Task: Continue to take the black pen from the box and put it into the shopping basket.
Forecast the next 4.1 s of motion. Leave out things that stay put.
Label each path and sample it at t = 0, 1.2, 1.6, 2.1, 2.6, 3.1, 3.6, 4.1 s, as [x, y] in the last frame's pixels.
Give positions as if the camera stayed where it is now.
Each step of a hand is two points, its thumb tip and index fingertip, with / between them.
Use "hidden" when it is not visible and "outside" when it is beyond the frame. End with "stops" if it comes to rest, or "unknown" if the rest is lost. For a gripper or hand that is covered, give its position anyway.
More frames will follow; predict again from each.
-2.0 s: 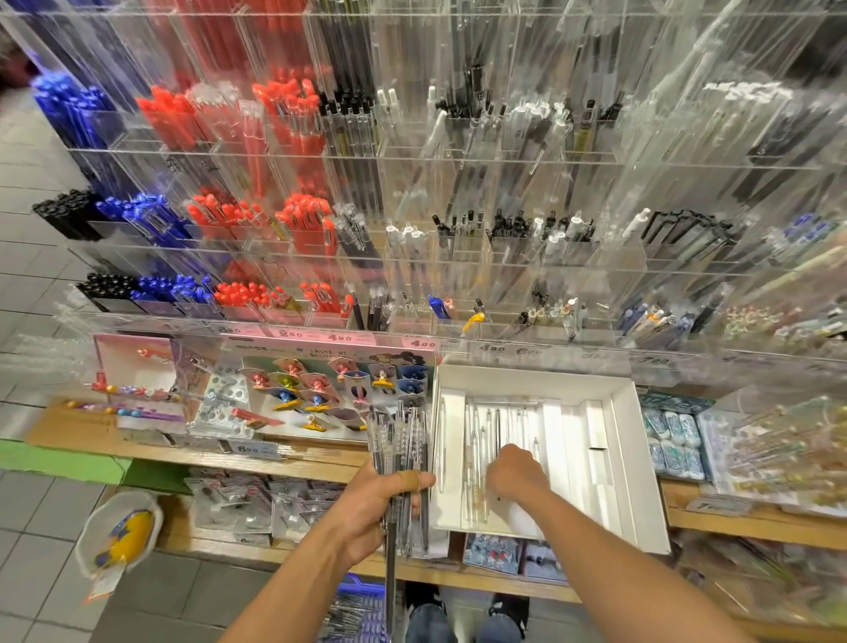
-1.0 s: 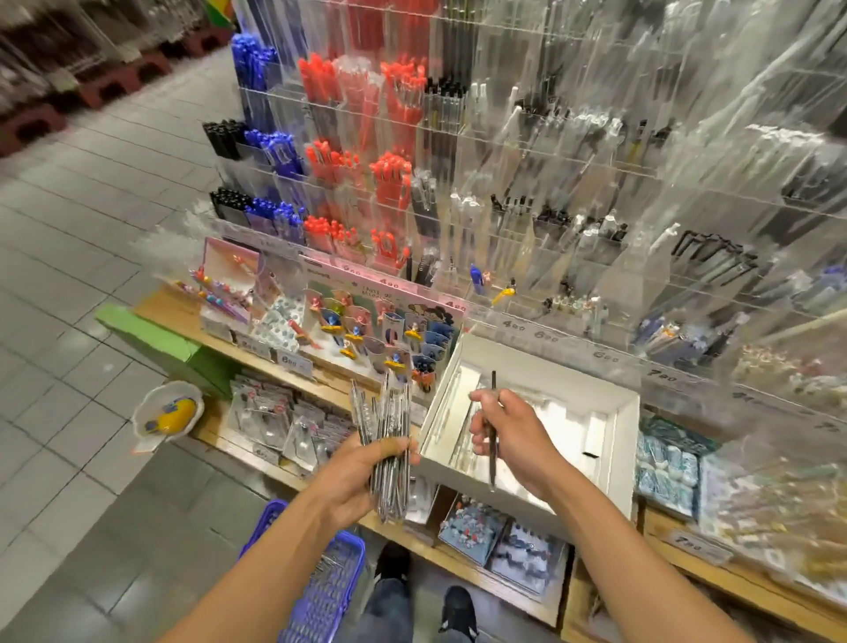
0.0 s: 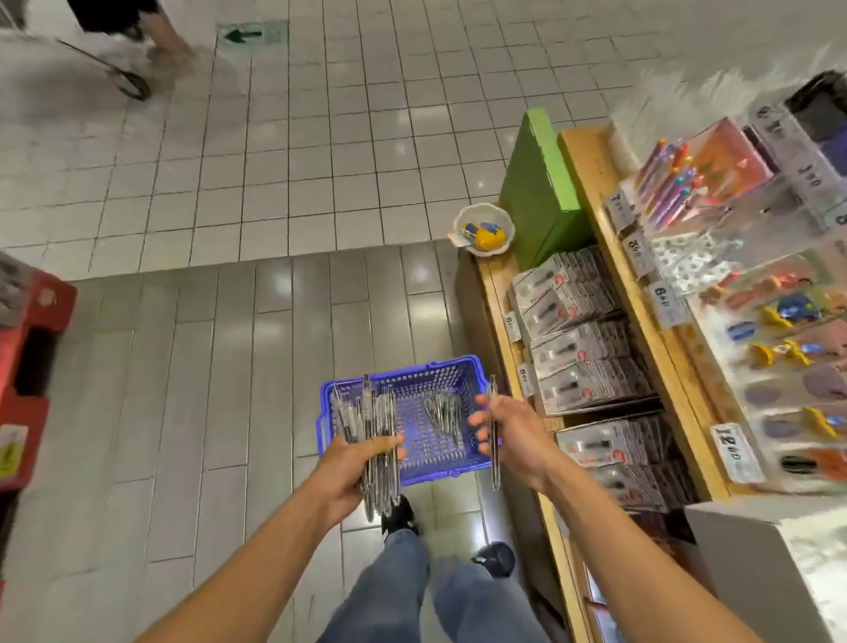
bundle of black pens: [372, 444] [434, 411] [434, 415] [429, 421] stops
black pen: [494, 432] [454, 423] [452, 425] hidden hidden hidden [465, 472] [458, 486]
left hand: [403, 447]/[399, 438] [432, 413]/[420, 409] [425, 421]/[419, 409] [414, 427]/[418, 420] [414, 459]/[418, 457] [431, 496]/[435, 496] [426, 476]/[432, 477] [434, 487]/[438, 484]
right hand: [489, 396]/[474, 402] [451, 412]/[453, 403] [451, 419]/[454, 410] [451, 421]/[454, 417] [460, 445]/[458, 448] [472, 503]/[468, 503] [470, 457]/[468, 458] [460, 501]/[461, 506]

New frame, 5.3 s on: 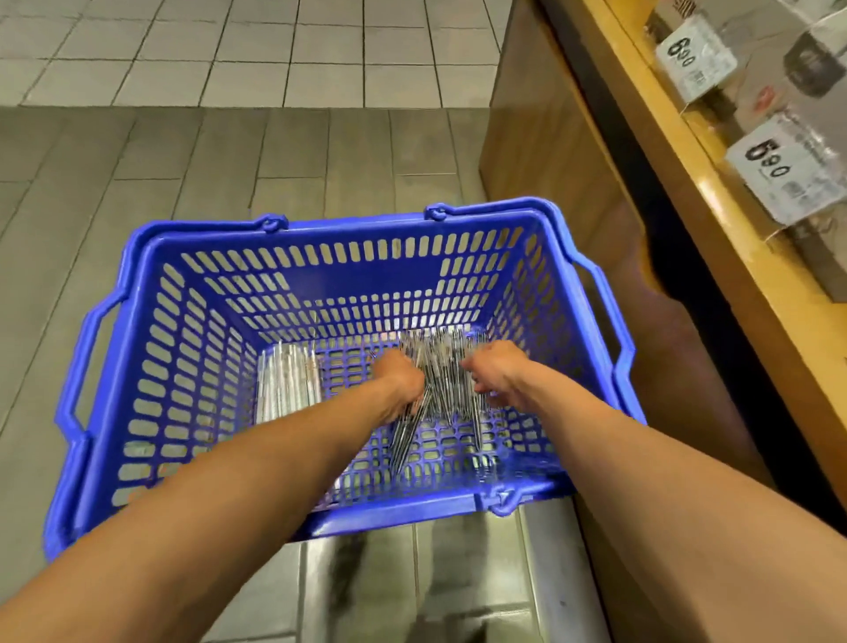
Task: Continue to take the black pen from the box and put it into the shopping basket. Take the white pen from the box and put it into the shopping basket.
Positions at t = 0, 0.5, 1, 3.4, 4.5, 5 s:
bundle of black pens: [426, 384] [416, 394] [419, 392] [453, 382] stops
left hand: [408, 383]/[411, 374] [387, 409]/[372, 418] [397, 413]/[389, 414] [386, 352]/[399, 348] unknown
right hand: [466, 362]/[466, 368] [481, 408]/[478, 413] [469, 394]/[469, 394] [524, 324]/[520, 343] unknown

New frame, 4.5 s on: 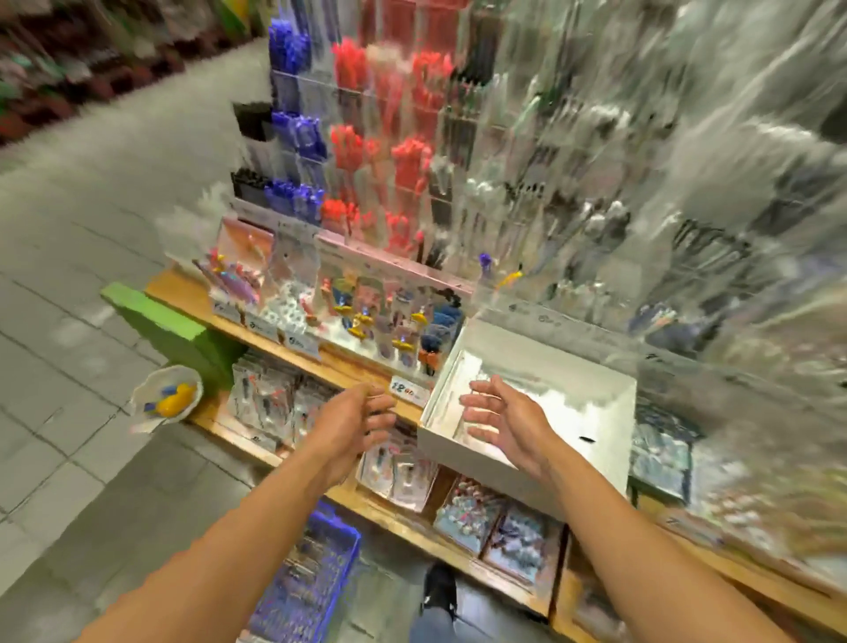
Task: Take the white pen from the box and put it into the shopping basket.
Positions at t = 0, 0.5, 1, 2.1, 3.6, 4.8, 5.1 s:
bundle of white pens: hidden hidden hidden [462, 362] [440, 374] [445, 369] [445, 370]
left hand: [374, 388]/[387, 393] [459, 362]/[474, 371] [459, 365]/[472, 373] [457, 356]/[471, 374] [453, 365]/[456, 373] [470, 364]/[467, 369] [467, 370]/[467, 371]
right hand: [490, 378]/[468, 389] [514, 425]/[510, 432] [475, 420]/[471, 422] [493, 451]/[497, 449] [503, 456]/[493, 450] [504, 426]/[499, 418] [505, 436]/[496, 435]

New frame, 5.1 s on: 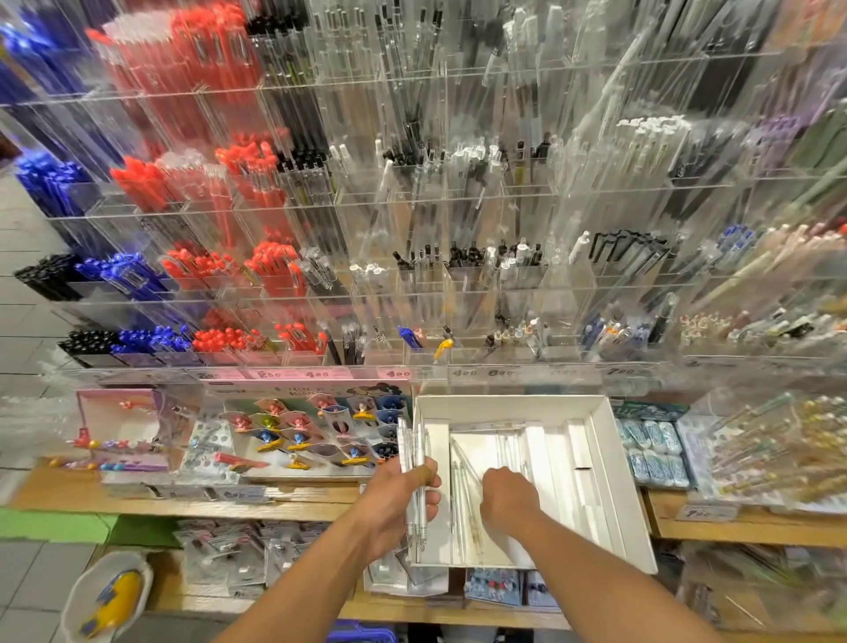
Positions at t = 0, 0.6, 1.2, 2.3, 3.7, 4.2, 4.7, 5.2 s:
bundle of white pens: [413, 480] [424, 459] [429, 478] [452, 459] [442, 481] [427, 483] [431, 485] [444, 489]
left hand: [436, 469]/[436, 469] [465, 463]/[455, 451] [455, 467]/[455, 466] [485, 477]/[470, 463] [480, 478]/[465, 474] [456, 475]/[447, 474] [457, 478]/[452, 477] [472, 464]/[478, 479]
right hand: [502, 502]/[493, 506] [486, 430]/[497, 437] [500, 504]/[506, 496] [491, 427]/[485, 431] [489, 441]/[487, 453] [528, 539]/[514, 504] [505, 477]/[508, 480] [444, 494]/[458, 486]

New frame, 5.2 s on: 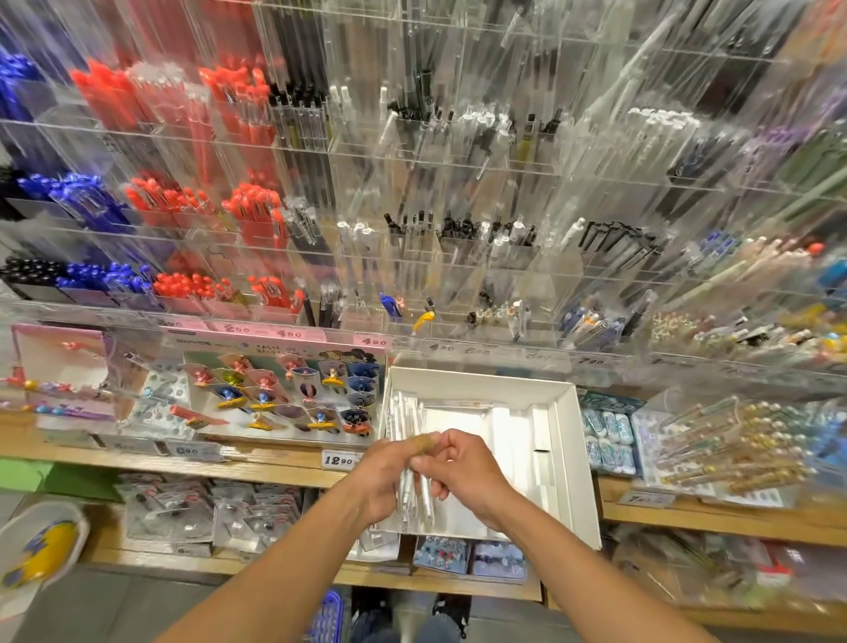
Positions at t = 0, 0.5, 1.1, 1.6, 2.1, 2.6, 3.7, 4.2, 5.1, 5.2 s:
bundle of white pens: [410, 460] [380, 461] [376, 469] [385, 471] [386, 475] [370, 470] [338, 487] [340, 476] [360, 473] [360, 471]
left hand: [441, 438]/[444, 453] [411, 447]/[414, 447] [405, 455]/[408, 454] [421, 449]/[415, 456] [421, 459]/[420, 459] [402, 451]/[404, 450] [372, 480]/[365, 463] [373, 475]/[372, 456] [393, 473]/[399, 472] [391, 471]/[397, 470]
right hand: [410, 464]/[424, 458] [483, 448]/[467, 445] [468, 474]/[463, 473] [418, 456]/[420, 448] [465, 416]/[464, 411] [475, 397]/[468, 400] [392, 448]/[408, 437] [431, 473]/[430, 477] [435, 487]/[441, 490] [449, 489]/[451, 491]

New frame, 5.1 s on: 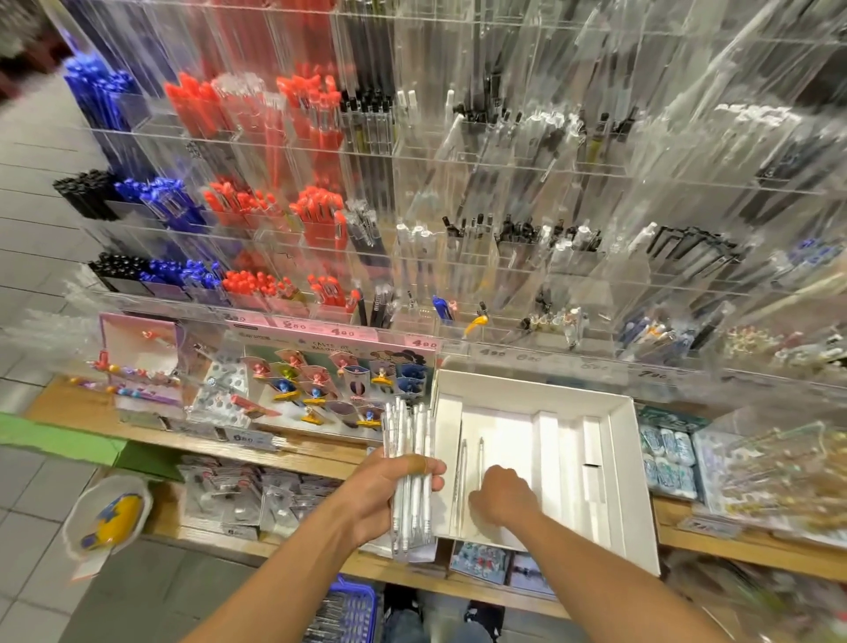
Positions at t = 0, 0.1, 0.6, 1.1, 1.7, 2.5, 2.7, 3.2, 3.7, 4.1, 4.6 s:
bundle of white pens: [409, 473] [409, 472] [420, 470] [418, 477] [386, 474] [427, 483] [424, 485] [388, 480] [360, 484] [357, 518] outside
black pen: [458, 475] [458, 475] [458, 475] [458, 475] [458, 475] [460, 468] [461, 467] [462, 464] [492, 455] [491, 471] [368, 601]
left hand: [442, 476]/[446, 476] [439, 474]/[444, 473] [453, 473]/[455, 470] [456, 480]/[457, 463] [418, 474]/[416, 461] [463, 501]/[465, 470] [461, 508]/[467, 478] [419, 494]/[419, 471] [391, 497]/[390, 471] [391, 524]/[386, 490] outside
right hand: [478, 494]/[484, 497] [493, 496]/[495, 499] [500, 464]/[506, 463] [444, 426]/[455, 429] [472, 482]/[481, 482] [448, 463]/[461, 428] [439, 461]/[460, 419] [467, 476]/[470, 484] [502, 460]/[506, 457] [490, 442]/[493, 462] [318, 600]/[342, 610]

